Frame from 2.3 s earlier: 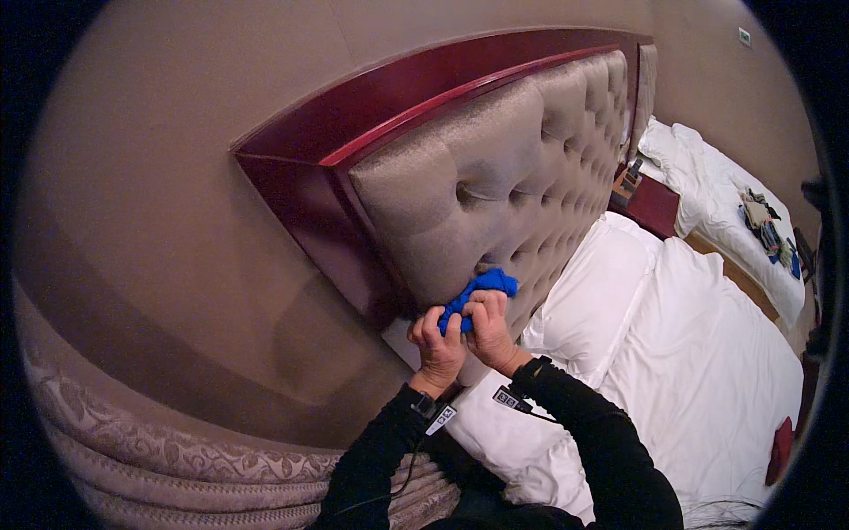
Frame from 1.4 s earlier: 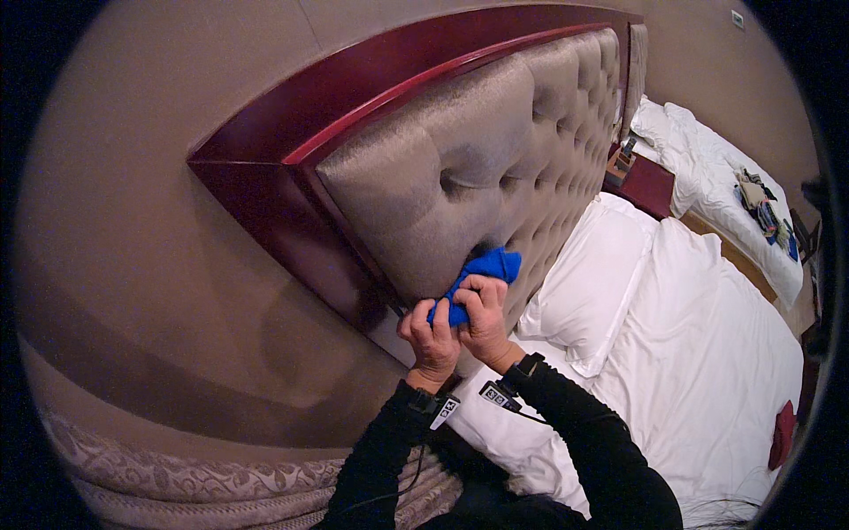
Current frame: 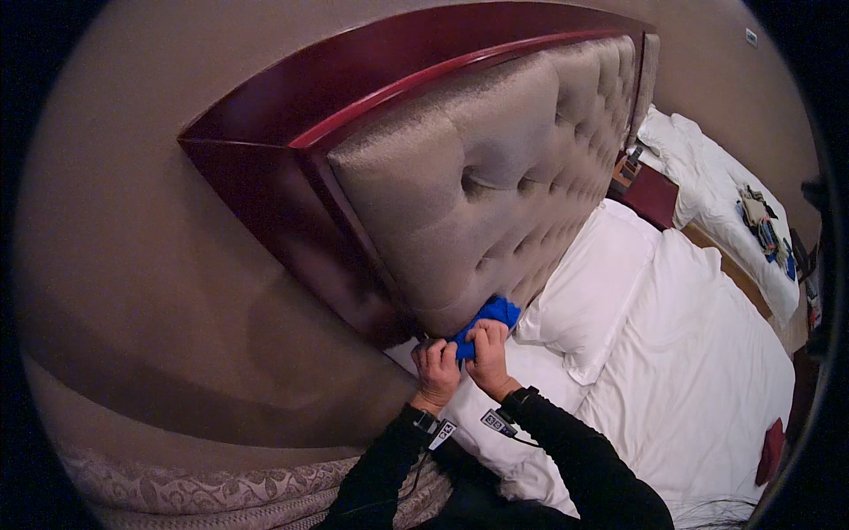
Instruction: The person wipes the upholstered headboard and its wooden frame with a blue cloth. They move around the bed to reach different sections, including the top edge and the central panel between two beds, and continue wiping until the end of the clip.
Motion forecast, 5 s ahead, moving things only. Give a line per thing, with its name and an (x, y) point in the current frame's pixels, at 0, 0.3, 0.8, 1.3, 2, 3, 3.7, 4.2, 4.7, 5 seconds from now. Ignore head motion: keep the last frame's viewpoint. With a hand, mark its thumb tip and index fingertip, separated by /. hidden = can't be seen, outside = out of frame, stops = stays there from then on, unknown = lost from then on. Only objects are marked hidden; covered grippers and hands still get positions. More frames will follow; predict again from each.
blue cleaning cloth: (483, 325) (485, 347) (452, 324) (422, 340) (427, 358) (403, 341) (427, 331) (440, 338) (410, 343) (425, 366)
left hand: (451, 355)/(452, 345) (456, 370)/(456, 362) (409, 371)/(395, 369) (397, 369)/(392, 361) (416, 383)/(411, 369) (396, 355)/(391, 345) (374, 373)/(348, 362) (420, 371)/(413, 360) (407, 362)/(383, 347) (417, 390)/(415, 369)
right hand: (472, 353)/(471, 339) (476, 370)/(473, 357) (433, 374)/(423, 359) (416, 374)/(404, 363) (430, 382)/(416, 372) (424, 356)/(417, 341) (432, 368)/(417, 362) (434, 364)/(426, 361) (408, 369)/(402, 364) (428, 388)/(423, 383)

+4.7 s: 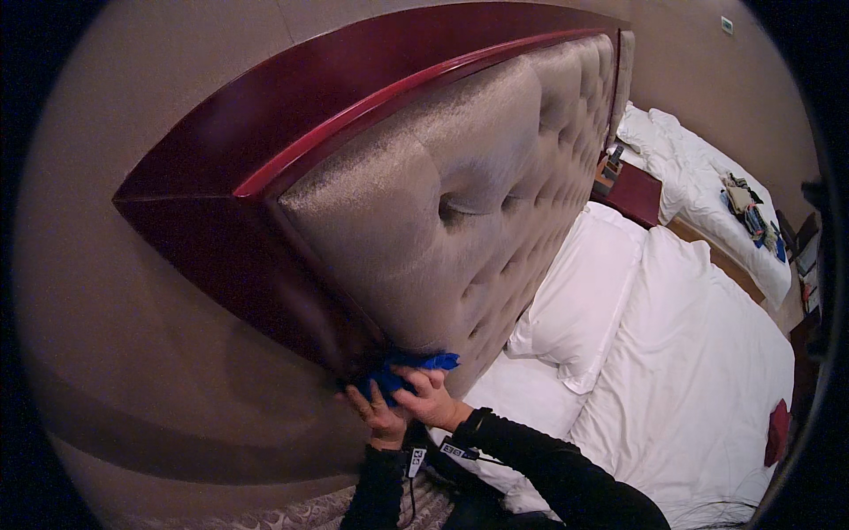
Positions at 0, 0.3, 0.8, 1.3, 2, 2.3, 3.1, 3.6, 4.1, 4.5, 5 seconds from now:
blue cleaning cloth: (401, 374) (418, 391) (406, 403) (432, 410) (436, 295) (386, 134) (504, 111) (530, 115) (534, 125) (553, 135) (520, 132)
left hand: (399, 393)/(373, 380) (412, 415)/(408, 395) (413, 415)/(405, 398) (432, 427)/(430, 413) (403, 377)/(385, 371) (375, 228)/(364, 210) (503, 109)/(519, 92) (530, 107)/(541, 93) (528, 139)/(554, 119) (537, 120)/(549, 117) (473, 105)/(484, 96)
right hand: (401, 400)/(394, 397) (423, 413)/(418, 409) (423, 413)/(417, 404) (442, 421)/(436, 413) (467, 357)/(466, 349) (380, 218)/(356, 185) (517, 132)/(514, 95) (544, 119)/(539, 98) (537, 141)/(537, 124) (547, 238)/(555, 208) (590, 527)/(591, 529)

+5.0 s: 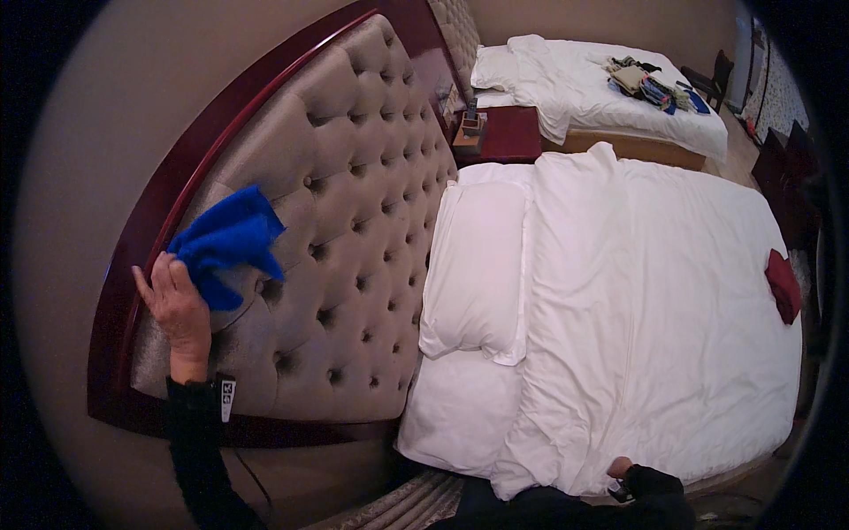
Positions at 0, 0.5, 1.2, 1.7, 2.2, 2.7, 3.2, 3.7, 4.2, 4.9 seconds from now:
blue cleaning cloth: (228, 242) (228, 250) (224, 260) (238, 279) (298, 288) (301, 268) (299, 273) (306, 272) (334, 260) (231, 110)
left hand: (183, 258)/(182, 250) (181, 270)/(171, 249) (182, 278)/(165, 264) (216, 305)/(191, 295) (273, 311)/(250, 305) (274, 294)/(259, 287) (279, 293)/(273, 280) (277, 283)/(282, 282) (292, 241)/(291, 241) (249, 165)/(213, 144)
right hand: (608, 473)/(612, 473) (562, 448)/(561, 452) (616, 451)/(620, 451) (446, 284)/(448, 285) (582, 256)/(586, 260) (616, 255)/(622, 257) (582, 292)/(583, 299) (396, 245)/(377, 227) (326, 249)/(316, 246) (233, 119)/(219, 110)

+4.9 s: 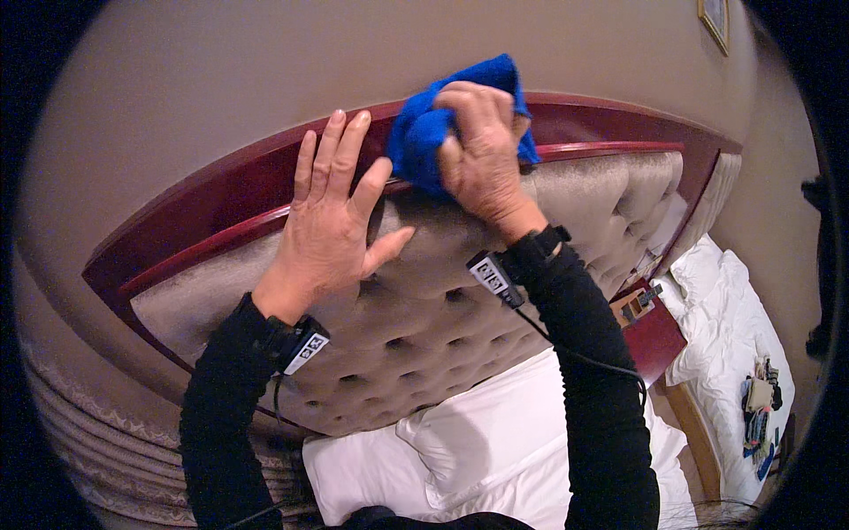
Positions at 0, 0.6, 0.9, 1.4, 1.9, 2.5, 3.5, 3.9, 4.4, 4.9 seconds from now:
blue cleaning cloth: (454, 126) (514, 119) (588, 116) (617, 114) (629, 113) (641, 118) (671, 139) (666, 165) (620, 163) (573, 188)
left hand: (406, 229)/(386, 161) (483, 169)/(465, 104) (501, 194)/(502, 164) (510, 214)/(497, 206) (501, 209)/(493, 201) (495, 211)/(482, 196) (474, 204)/(470, 191) (483, 199)/(485, 191) (491, 197)/(490, 199) (501, 199)/(495, 200)
right hand: (448, 138)/(440, 110) (513, 109)/(518, 87) (590, 98)/(593, 79) (621, 103)/(632, 90) (631, 103)/(634, 93) (650, 104)/(658, 95) (682, 143)/(681, 139) (664, 178)/(673, 170) (617, 173)/(636, 154) (564, 214)/(585, 175)

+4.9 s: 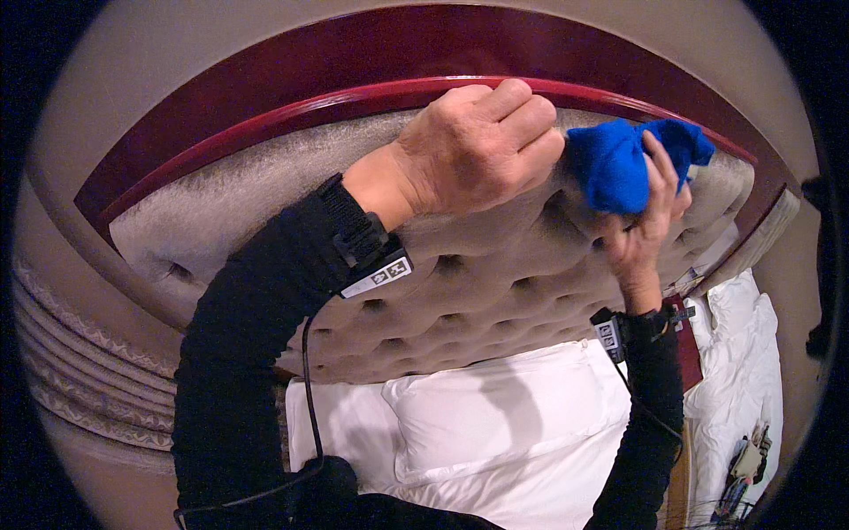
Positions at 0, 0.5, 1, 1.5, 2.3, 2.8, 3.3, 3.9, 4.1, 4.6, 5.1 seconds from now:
blue cleaning cloth: (630, 163) (620, 179) (667, 200) (652, 220) (698, 201) (693, 242) (684, 244) (729, 212) (684, 246) (521, 374) (520, 471)
left hand: (531, 151)/(520, 149) (532, 142)/(519, 142) (531, 135)/(521, 140) (517, 118)/(508, 125) (513, 123)/(503, 123) (511, 125)/(502, 127) (506, 121)/(499, 120) (550, 167)/(533, 149) (553, 173)/(542, 155) (555, 205)/(571, 178) (418, 282)/(440, 262)
right hand: (613, 193)/(648, 151) (623, 186)/(643, 161) (663, 210)/(688, 194) (661, 223)/(678, 207) (709, 205)/(719, 191) (707, 238)/(715, 227) (696, 240)/(705, 236) (723, 212)/(734, 207) (676, 251)/(692, 250) (534, 369)/(525, 363) (532, 464)/(525, 461)

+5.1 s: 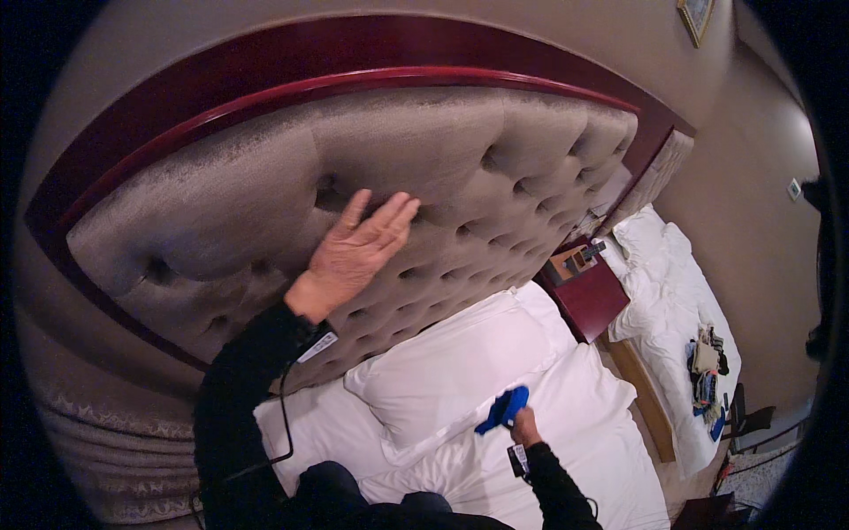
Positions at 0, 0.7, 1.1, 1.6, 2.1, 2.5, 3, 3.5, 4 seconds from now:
blue cleaning cloth: (504, 409) (430, 260) (444, 241) (493, 216) (506, 224) (503, 238) (518, 233) (564, 195) (588, 202)
left hand: (385, 244)/(403, 220) (350, 241)/(338, 213) (346, 243)/(332, 215) (344, 243)/(327, 214) (344, 243)/(325, 216) (340, 245)/(322, 215) (342, 245)/(322, 216) (339, 246)/(321, 217) (335, 249)/(317, 219)
right hand: (512, 399)/(504, 400) (406, 272)/(403, 254) (435, 251)/(443, 236) (495, 214)/(507, 204) (516, 219)/(522, 210) (508, 233)/(515, 218) (529, 226)/(538, 212) (573, 187)/(582, 173) (598, 200)/(604, 193)

